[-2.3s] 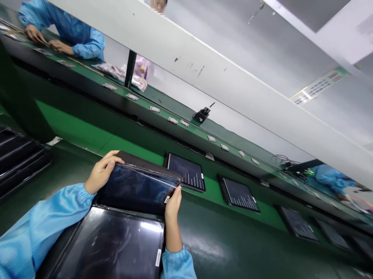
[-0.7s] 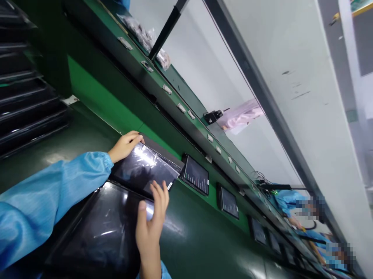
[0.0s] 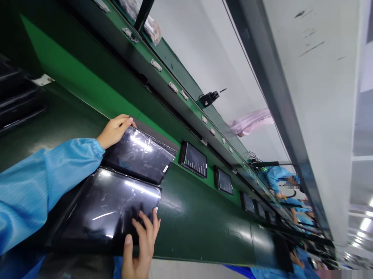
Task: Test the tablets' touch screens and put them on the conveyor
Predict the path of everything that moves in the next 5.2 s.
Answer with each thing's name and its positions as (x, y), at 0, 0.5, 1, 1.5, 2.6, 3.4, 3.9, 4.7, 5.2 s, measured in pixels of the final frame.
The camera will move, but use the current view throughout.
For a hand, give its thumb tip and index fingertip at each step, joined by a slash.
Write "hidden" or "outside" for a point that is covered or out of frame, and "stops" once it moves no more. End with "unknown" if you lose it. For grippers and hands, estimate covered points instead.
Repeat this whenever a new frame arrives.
left hand: (132, 119)/(135, 128) (131, 118)/(135, 128) (132, 118)/(135, 127) (132, 117)/(134, 128) (133, 118)/(133, 127) (80, 175)/(91, 166) (71, 221)/(76, 202) (64, 232)/(68, 206) (61, 233)/(69, 208)
right hand: (133, 236)/(132, 222) (133, 242)/(131, 231) (133, 245)/(130, 236) (132, 246)/(129, 236) (99, 179)/(105, 169) (102, 175)/(108, 167) (96, 183)/(99, 175) (87, 195)/(96, 182) (86, 195)/(95, 183)

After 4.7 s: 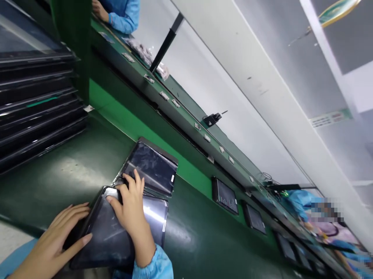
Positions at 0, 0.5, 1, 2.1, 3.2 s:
film-covered black tablet: (124, 230) (124, 230) (120, 225) (155, 242) (194, 230)
film-covered tablet with pink wallpaper: hidden hidden hidden (120, 216) (124, 228)
left hand: (84, 234)/(92, 207) (81, 235)/(93, 209) (74, 231)/(94, 209) (125, 251)/(133, 224) (105, 201)/(108, 185)
right hand: (107, 199)/(114, 188) (107, 198)/(114, 189) (112, 197)/(119, 185) (203, 256)/(186, 241) (149, 239)/(165, 222)

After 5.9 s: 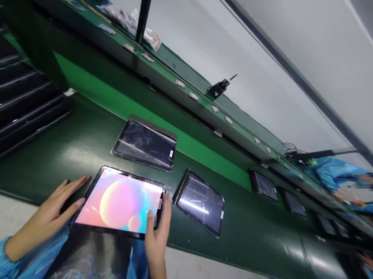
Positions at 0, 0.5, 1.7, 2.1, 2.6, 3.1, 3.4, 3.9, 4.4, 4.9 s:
film-covered tablet with pink wallpaper: (121, 203) (123, 203) (121, 197) (122, 196) (121, 196) (121, 195) (123, 195) (124, 198) (121, 196) (120, 196)
left hand: (80, 200)/(87, 178) (87, 207)/(89, 182) (86, 193)/(89, 175) (89, 193)/(90, 175) (88, 194)/(90, 175) (89, 193)/(90, 175) (90, 192)/(92, 174) (97, 184)/(97, 167) (95, 181)/(98, 167) (94, 181)/(98, 168)
right hand: (150, 215)/(163, 199) (156, 216)/(167, 202) (167, 210)/(172, 197) (157, 213)/(167, 196) (155, 218)/(168, 197) (154, 217)/(166, 197) (156, 210)/(166, 194) (158, 197)/(168, 183) (129, 190)/(123, 181) (130, 186)/(124, 179)

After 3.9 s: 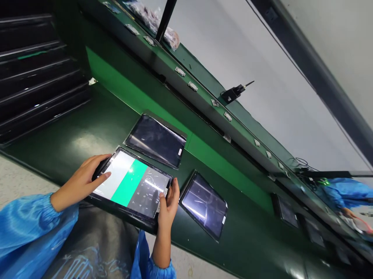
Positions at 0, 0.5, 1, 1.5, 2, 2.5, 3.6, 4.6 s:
left hand: (109, 171)/(111, 155) (108, 168)/(111, 155) (107, 168)/(112, 156) (106, 167)/(111, 156) (106, 167)/(112, 156) (106, 167)/(112, 158) (107, 169)/(111, 157) (100, 179)/(101, 173)
right hand: (164, 192)/(175, 180) (139, 181)/(133, 172) (140, 177)/(134, 170) (146, 200)/(138, 193) (141, 201)/(133, 191) (140, 181)/(133, 175) (163, 202)/(176, 192) (163, 206)/(169, 195)

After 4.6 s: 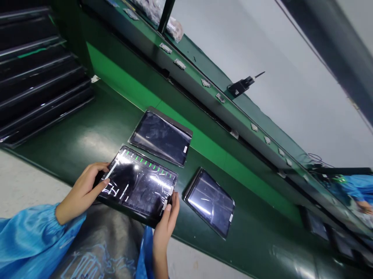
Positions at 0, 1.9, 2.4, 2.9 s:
film-covered tablet on foam pad: (161, 137) (161, 137) (155, 140) (209, 197)
film-covered tablet with pink wallpaper: (138, 186) (233, 147) (234, 154) (234, 154)
left hand: (107, 178)/(108, 172) (216, 122)/(213, 120) unknown
right hand: (169, 204)/(175, 193) (256, 153)/(249, 151) (197, 146)/(191, 149) (271, 227)/(244, 219)

